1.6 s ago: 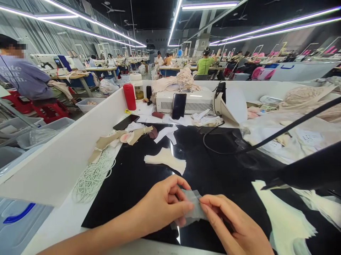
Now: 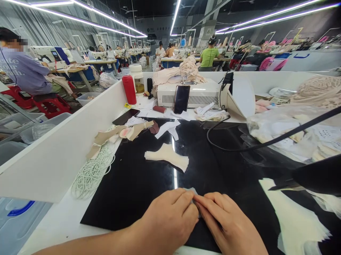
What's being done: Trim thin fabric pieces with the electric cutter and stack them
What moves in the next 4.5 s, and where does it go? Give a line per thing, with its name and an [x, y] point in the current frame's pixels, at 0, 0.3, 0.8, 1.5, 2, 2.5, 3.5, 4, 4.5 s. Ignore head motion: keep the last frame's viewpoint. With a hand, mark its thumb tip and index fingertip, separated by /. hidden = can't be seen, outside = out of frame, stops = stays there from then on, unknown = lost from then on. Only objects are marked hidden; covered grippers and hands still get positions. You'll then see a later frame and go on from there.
thin translucent grey fabric piece: [193, 195] [193, 195] [193, 196] [194, 197] [203, 210] [210, 221] [210, 221] [209, 222] [207, 219]
black electric cutter: [317, 177] [317, 177] [317, 177] [317, 177] [317, 177] [332, 173] [308, 169] hidden hidden
left hand: [195, 213]/[195, 208] [193, 215]/[194, 212] [197, 216]/[194, 210] [202, 224]/[195, 206] [212, 239]/[194, 214] [211, 243]/[201, 216] stops

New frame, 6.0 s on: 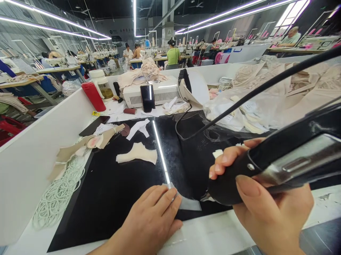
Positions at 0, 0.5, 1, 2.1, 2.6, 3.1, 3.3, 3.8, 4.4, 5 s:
thin translucent grey fabric piece: [184, 203] [187, 204] [190, 203] [190, 204] [178, 188] [167, 197] [167, 197] [164, 203] [160, 208] [156, 210]
black electric cutter: [277, 157] [275, 165] [279, 163] [288, 173] [253, 169] [223, 166] [212, 165] [199, 161] [196, 165] [195, 168]
left hand: [185, 220]/[181, 197] [188, 224]/[185, 199] [195, 234]/[191, 205] [198, 232]/[196, 208] [190, 206]/[191, 205] [148, 219]/[149, 198] [149, 219]/[149, 200] [152, 213]/[151, 203] [152, 214]/[150, 214] [147, 219]/[149, 212]
right hand: [235, 172]/[249, 147] [228, 181]/[235, 161] [232, 181]/[245, 157] [244, 184]/[251, 161] unknown

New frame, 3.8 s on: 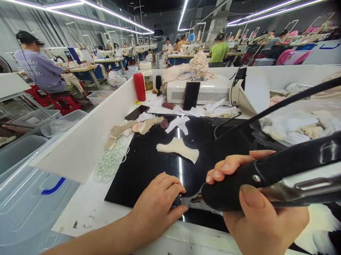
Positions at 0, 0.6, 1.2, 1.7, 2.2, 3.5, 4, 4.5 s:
thin translucent grey fabric piece: [200, 203] [197, 205] [194, 205] [191, 206] [191, 205] [205, 204] [209, 203] [210, 205]
black electric cutter: [280, 176] [273, 178] [270, 180] [261, 182] [262, 192] [309, 181] [310, 185] [310, 189]
left hand: [186, 207]/[186, 197] [187, 207]/[186, 206] [185, 209]/[185, 204] [179, 213]/[183, 208] [177, 210]/[180, 207] [192, 219]/[210, 190] [194, 220]/[211, 189] [195, 221]/[207, 205]
right hand: [236, 176]/[253, 156] [230, 180]/[246, 159] [231, 183]/[247, 160] [226, 182]/[241, 160] [229, 187]/[242, 164] [262, 179]/[275, 159] unknown

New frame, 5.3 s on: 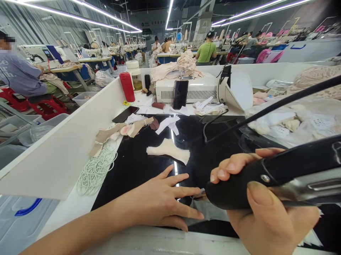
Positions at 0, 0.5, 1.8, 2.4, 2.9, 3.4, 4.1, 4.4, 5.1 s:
thin translucent grey fabric piece: [207, 209] [207, 212] [193, 207] [190, 189] [192, 197] stops
black electric cutter: [282, 177] [283, 186] hidden hidden [315, 180] [326, 180] [322, 173] [321, 174] [311, 188]
left hand: [189, 230]/[202, 218] [189, 229]/[201, 216] [186, 226]/[201, 206] [178, 191]/[174, 188] [173, 180]/[180, 184] [199, 226]/[204, 194] [196, 234]/[202, 192] [199, 239]/[205, 193] [198, 237]/[208, 194]
right hand: [249, 179]/[262, 156] [264, 189]/[274, 159] unknown

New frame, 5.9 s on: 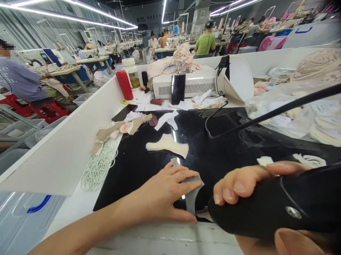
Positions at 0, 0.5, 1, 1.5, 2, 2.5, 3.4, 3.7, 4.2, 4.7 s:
thin translucent grey fabric piece: [192, 191] [196, 183] [200, 197] [197, 199] [197, 193] [200, 189] [200, 188] [199, 188] [199, 190] [202, 189]
black electric cutter: [290, 207] [296, 188] [299, 174] [275, 186] [276, 179] [273, 178] [258, 192] [253, 191] [278, 180] [297, 171]
left hand: [197, 223]/[209, 186] [189, 192]/[192, 183] [194, 198]/[199, 193] [192, 215]/[202, 194] [191, 207]/[203, 188] [191, 216]/[205, 196] [192, 220]/[207, 196] [191, 222]/[208, 197] [192, 220]/[201, 195] [205, 223]/[211, 192]

